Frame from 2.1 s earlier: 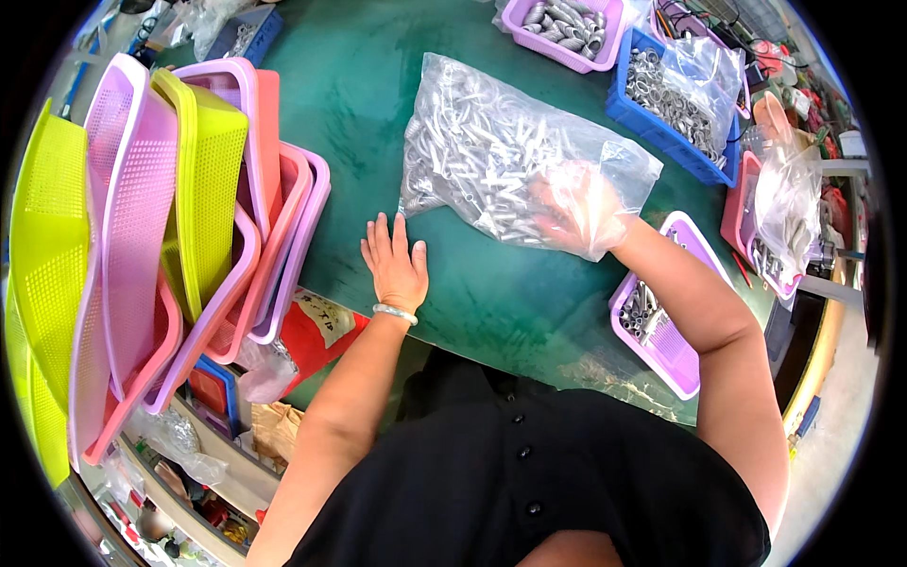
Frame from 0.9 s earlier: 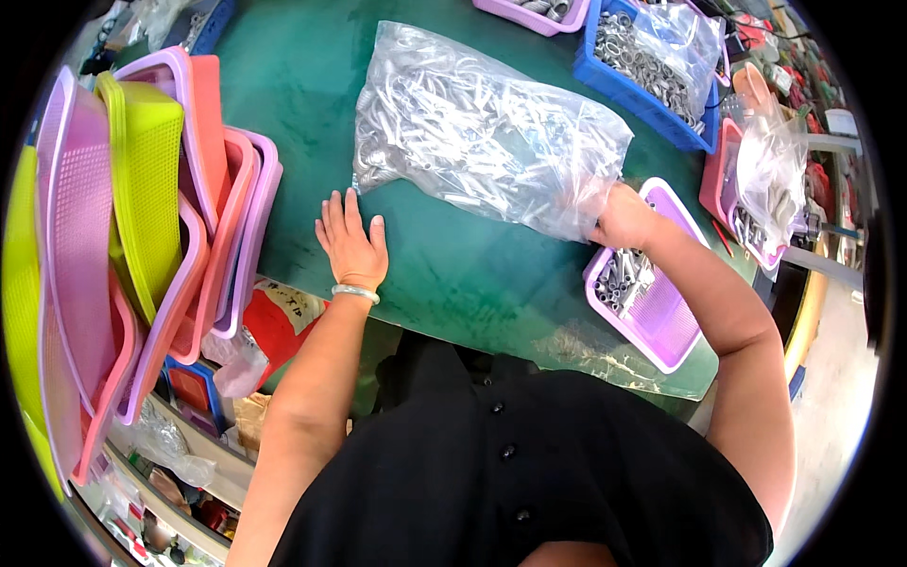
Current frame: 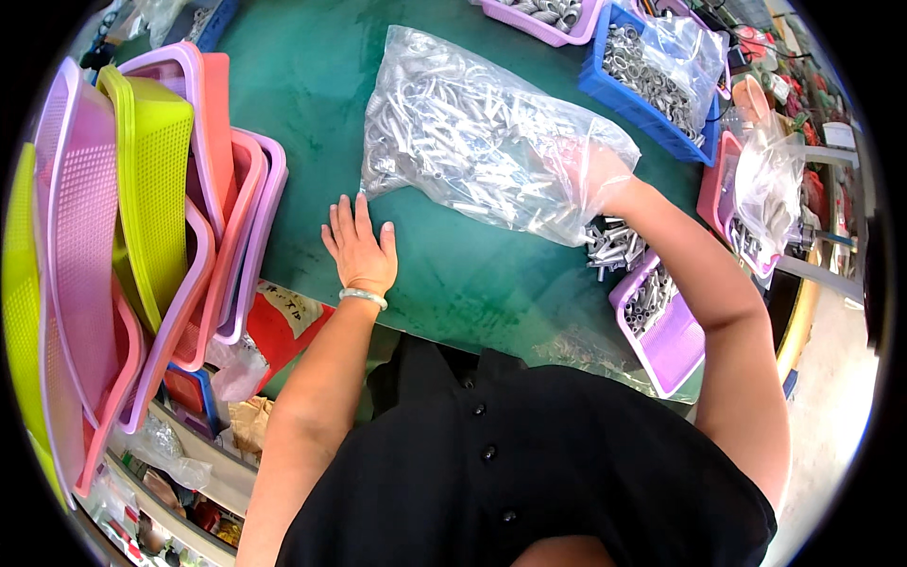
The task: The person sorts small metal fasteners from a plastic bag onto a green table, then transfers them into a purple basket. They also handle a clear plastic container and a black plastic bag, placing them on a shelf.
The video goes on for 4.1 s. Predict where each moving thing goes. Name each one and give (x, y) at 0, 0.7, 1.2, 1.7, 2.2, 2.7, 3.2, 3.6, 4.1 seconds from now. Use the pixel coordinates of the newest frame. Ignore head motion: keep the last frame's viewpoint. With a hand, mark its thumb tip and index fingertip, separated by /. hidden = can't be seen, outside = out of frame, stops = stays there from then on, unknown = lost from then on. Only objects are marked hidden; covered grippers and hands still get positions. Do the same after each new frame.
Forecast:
right hand: (568, 186)/(548, 161) (457, 159)/(428, 132) (458, 157)/(430, 140) (504, 201)/(481, 179) (535, 177)/(523, 145) (543, 222)/(526, 204) (507, 206)/(488, 191) (535, 221)/(525, 213) (580, 220)/(556, 208)

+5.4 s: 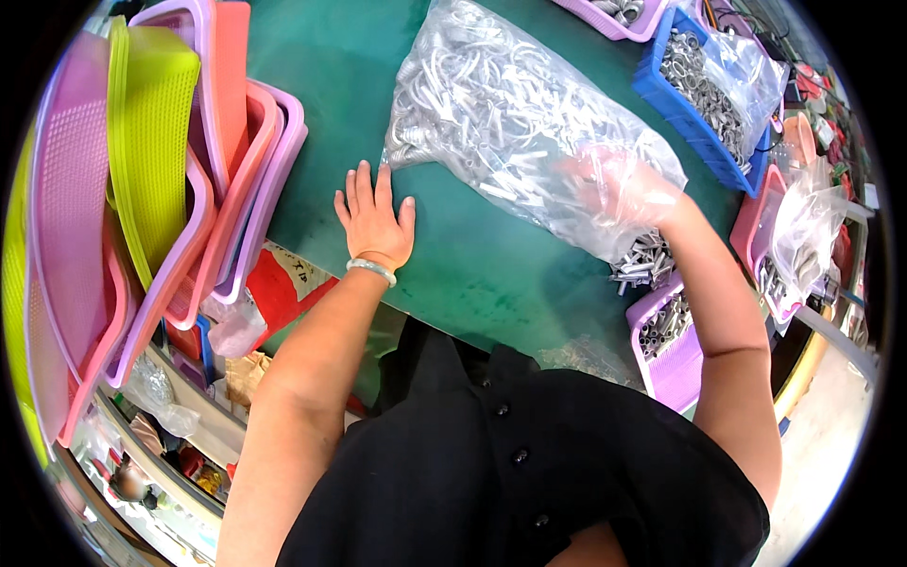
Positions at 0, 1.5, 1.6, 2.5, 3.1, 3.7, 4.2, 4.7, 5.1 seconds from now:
right hand: (587, 199)/(564, 169) (506, 153)/(488, 118) (484, 137)/(475, 102) (478, 122)/(482, 113) (526, 138)/(524, 114) (499, 145)/(480, 121) (459, 122)/(457, 111) (498, 173)/(482, 151) (481, 154)/(472, 141)

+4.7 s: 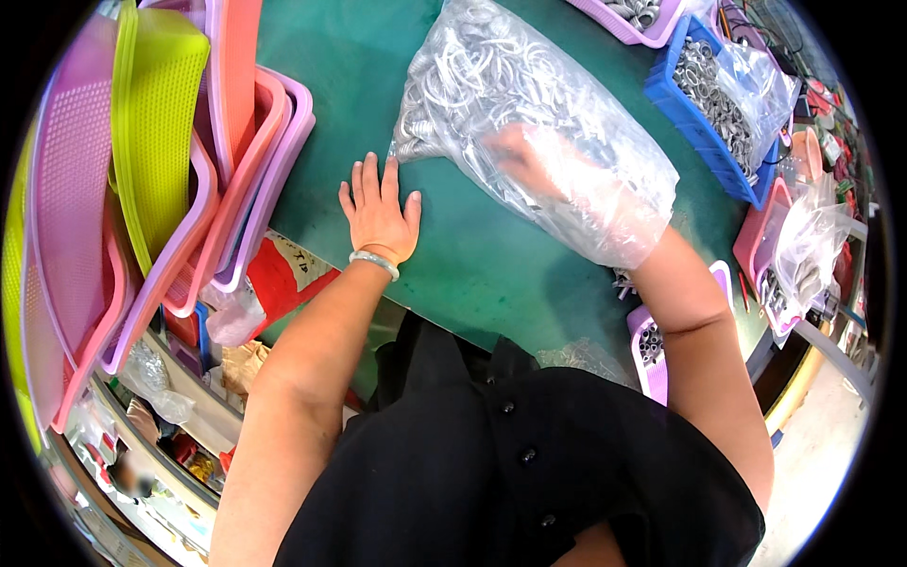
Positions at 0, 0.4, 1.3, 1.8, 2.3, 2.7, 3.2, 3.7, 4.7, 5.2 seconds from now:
right hand: (505, 171)/(490, 148) (489, 152)/(481, 138) (609, 200)/(602, 185) (548, 122)/(535, 87) (568, 119)/(556, 91) (578, 117)/(577, 96) (578, 135)/(572, 101) (632, 172)/(616, 141) (605, 140)/(602, 106) (599, 127)/(584, 99)

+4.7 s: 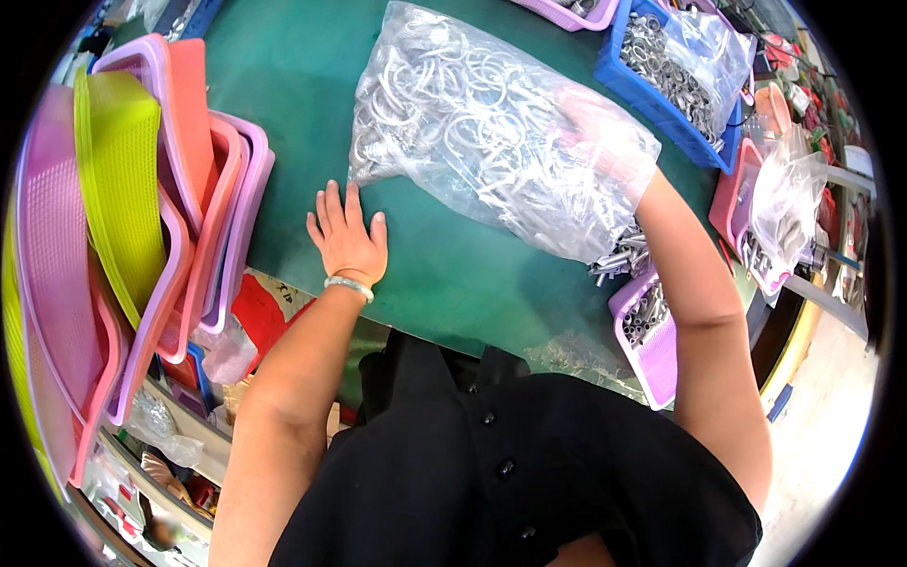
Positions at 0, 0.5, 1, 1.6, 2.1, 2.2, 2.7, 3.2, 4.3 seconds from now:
right hand: (560, 131)/(553, 97) (554, 118)/(535, 93) (596, 160)/(574, 131) (606, 166)/(604, 139) outside outside unknown

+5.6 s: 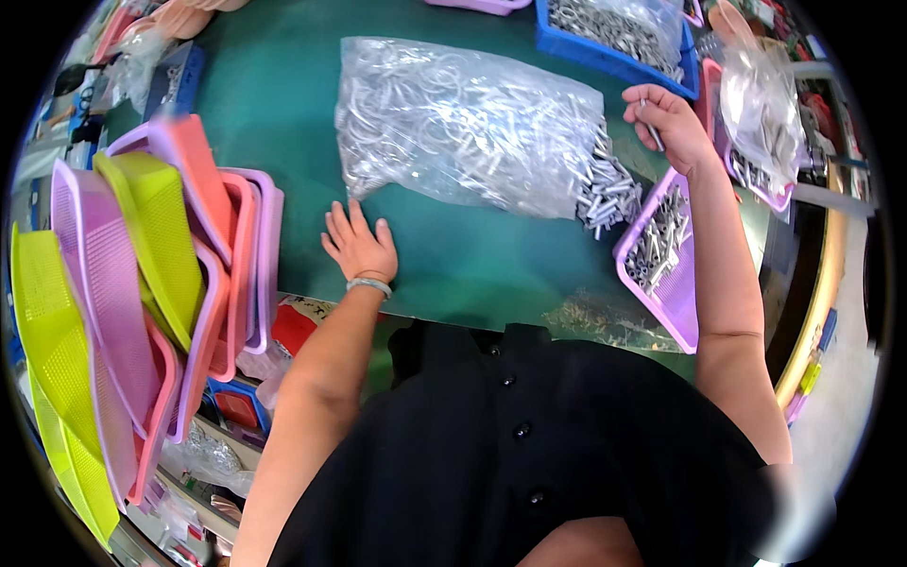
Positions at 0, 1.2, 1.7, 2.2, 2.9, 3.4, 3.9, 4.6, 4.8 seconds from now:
right hand: (632, 109)/(622, 97) (525, 130)/(509, 105) (543, 137)/(538, 127) (482, 112)/(467, 92) (539, 141)/(522, 122) (530, 100)/(523, 91) (550, 114)/(543, 104) (488, 176)/(457, 159) (489, 184)/(463, 162)

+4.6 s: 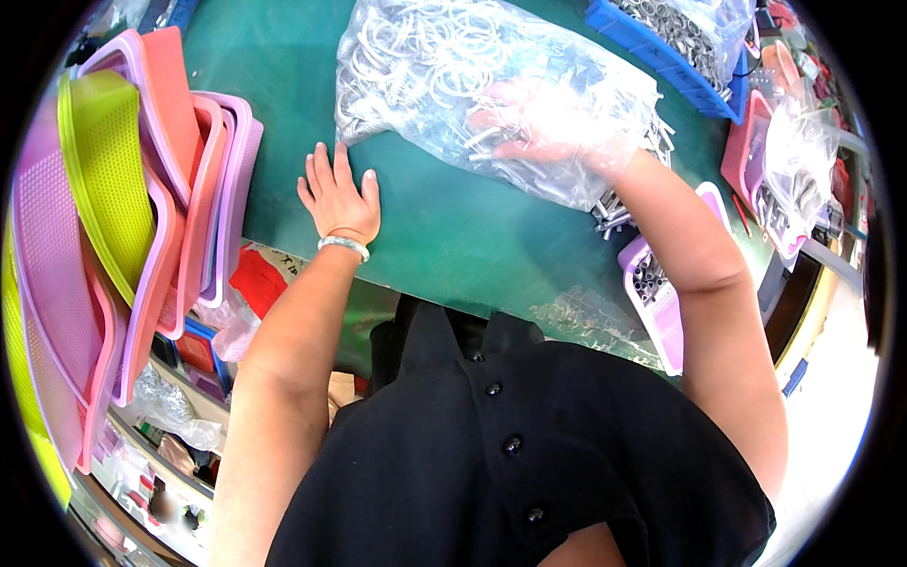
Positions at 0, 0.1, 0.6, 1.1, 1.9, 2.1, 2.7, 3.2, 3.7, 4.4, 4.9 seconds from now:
clear plastic bag of metal parts: (485, 91) (488, 91) (492, 89) (487, 83) (432, 50) (426, 45) (456, 42) (464, 47) (441, 34) outside (455, 13)
pile of short metal tubes: (635, 170) (635, 170) (635, 170) (674, 167) (650, 158) (641, 159) (635, 159) (625, 164) (610, 168) (590, 170) (570, 176)
left hand: (367, 174)/(339, 144) (368, 173)/(339, 144) (360, 173)/(334, 143) (361, 121)/(316, 108) (317, 20)/(295, 28) (317, 21)/(284, 28) (471, 181)/(456, 125) (478, 162)/(443, 99) (355, 60)/(331, 28) outside (477, 194)/(472, 155)
right hand: (507, 145)/(476, 119) (506, 154)/(481, 124) (501, 169)/(487, 144) (578, 180)/(567, 159) (562, 180)/(549, 150) (548, 187)/(535, 157) (530, 222)/(516, 197) (538, 184)/(535, 152) (624, 212)/(621, 184) (609, 179)/(633, 144) (550, 248)/(569, 199)

